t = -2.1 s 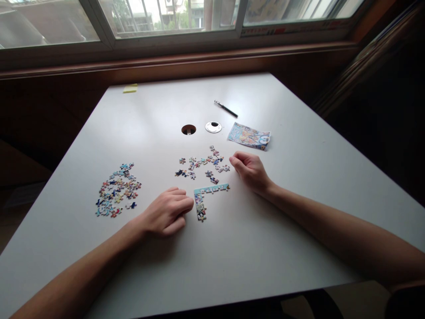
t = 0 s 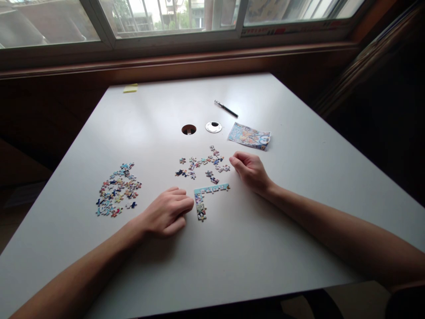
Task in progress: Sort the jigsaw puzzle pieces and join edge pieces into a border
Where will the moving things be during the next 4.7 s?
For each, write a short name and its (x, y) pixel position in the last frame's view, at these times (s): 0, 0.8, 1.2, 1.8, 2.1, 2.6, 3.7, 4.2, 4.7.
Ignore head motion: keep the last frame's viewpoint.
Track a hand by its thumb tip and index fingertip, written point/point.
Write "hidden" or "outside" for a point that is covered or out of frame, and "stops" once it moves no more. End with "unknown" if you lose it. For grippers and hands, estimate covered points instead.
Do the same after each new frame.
left hand: (182, 219)/(179, 214) (189, 217)/(186, 213) (198, 219)/(200, 202) (197, 216)/(200, 202) (195, 215)/(200, 202) (193, 214)/(199, 202) (195, 215)/(203, 202) (194, 216)/(200, 201) (193, 212)/(197, 197)
right hand: (230, 158)/(238, 169) (227, 164)/(231, 172) (216, 191)/(213, 190) (215, 191)/(214, 192) (216, 188)/(214, 188) (216, 181)/(216, 180) (223, 182)/(217, 181) (221, 184)/(216, 182) (227, 176)/(222, 177)

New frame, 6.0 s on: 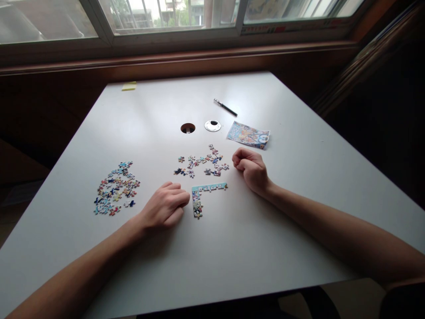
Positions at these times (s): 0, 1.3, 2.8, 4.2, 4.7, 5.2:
left hand: (178, 210)/(176, 208) (178, 211)/(176, 208) (177, 211)/(177, 208) (177, 211)/(176, 208) (177, 212)/(176, 209) (179, 188)/(179, 189)

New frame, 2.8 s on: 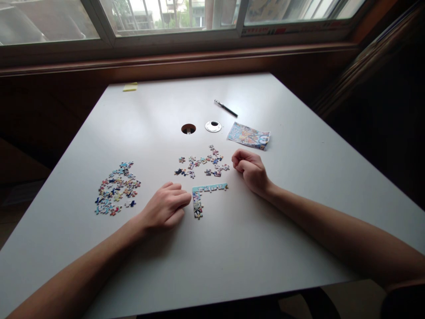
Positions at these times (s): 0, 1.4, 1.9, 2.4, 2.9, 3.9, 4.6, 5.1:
multicolored puzzle edge piece: (198, 163) (198, 163) (198, 163) (198, 163) (198, 163) (220, 162) (223, 157) (227, 159)
left hand: (178, 211)/(177, 209) (177, 211)/(177, 208) (177, 212)/(177, 209) (179, 189)/(180, 190) (193, 156)/(194, 157) (223, 164)/(220, 158) (206, 153)/(205, 146) (174, 179)/(176, 181)
right hand: (238, 169)/(238, 167) (239, 168)/(238, 167) (238, 169)/(238, 167) (238, 168)/(237, 166) (239, 167)/(238, 166) (224, 167)/(224, 161) (229, 159)/(228, 159) (231, 159)/(234, 162)

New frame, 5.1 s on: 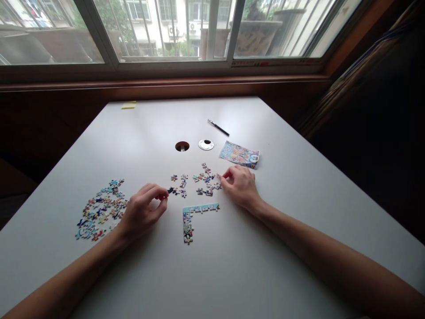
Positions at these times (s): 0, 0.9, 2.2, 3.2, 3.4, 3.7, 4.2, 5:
multicolored puzzle edge piece: (218, 177) (219, 179) (193, 231) (187, 248) stops
left hand: (164, 200)/(166, 202) (161, 200)/(165, 202) (192, 242)/(187, 226) (183, 244)/(189, 237) (185, 247)/(189, 238) (185, 247)/(188, 238) (185, 246)/(187, 238) (173, 222)/(166, 225)
right hand: (222, 178)/(225, 181) (224, 179)/(224, 180) (205, 226)/(199, 227) (195, 245)/(196, 249) (195, 245)/(196, 248) (195, 245)/(197, 248) (196, 247)/(196, 249) (218, 179)/(227, 189)

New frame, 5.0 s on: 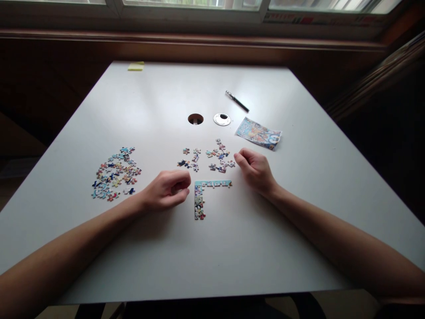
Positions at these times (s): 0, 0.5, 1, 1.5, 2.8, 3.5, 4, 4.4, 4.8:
right hand: (236, 155)/(243, 167) (227, 164)/(227, 162) (232, 161)/(229, 157) (234, 159)/(232, 157) (240, 161)/(236, 159) stops

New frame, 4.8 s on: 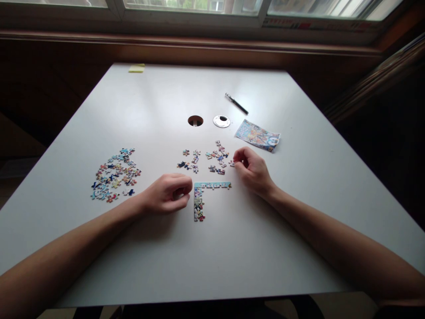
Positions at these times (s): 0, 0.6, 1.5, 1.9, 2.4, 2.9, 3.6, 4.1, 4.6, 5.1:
left hand: (186, 197)/(182, 198) (186, 197)/(182, 198) (186, 197)/(182, 198) (186, 196)/(182, 197) (187, 197)/(182, 198) (187, 196)/(182, 198) (186, 197)/(183, 198) (183, 177)/(181, 181) (179, 168)/(184, 164) (178, 169)/(182, 157)

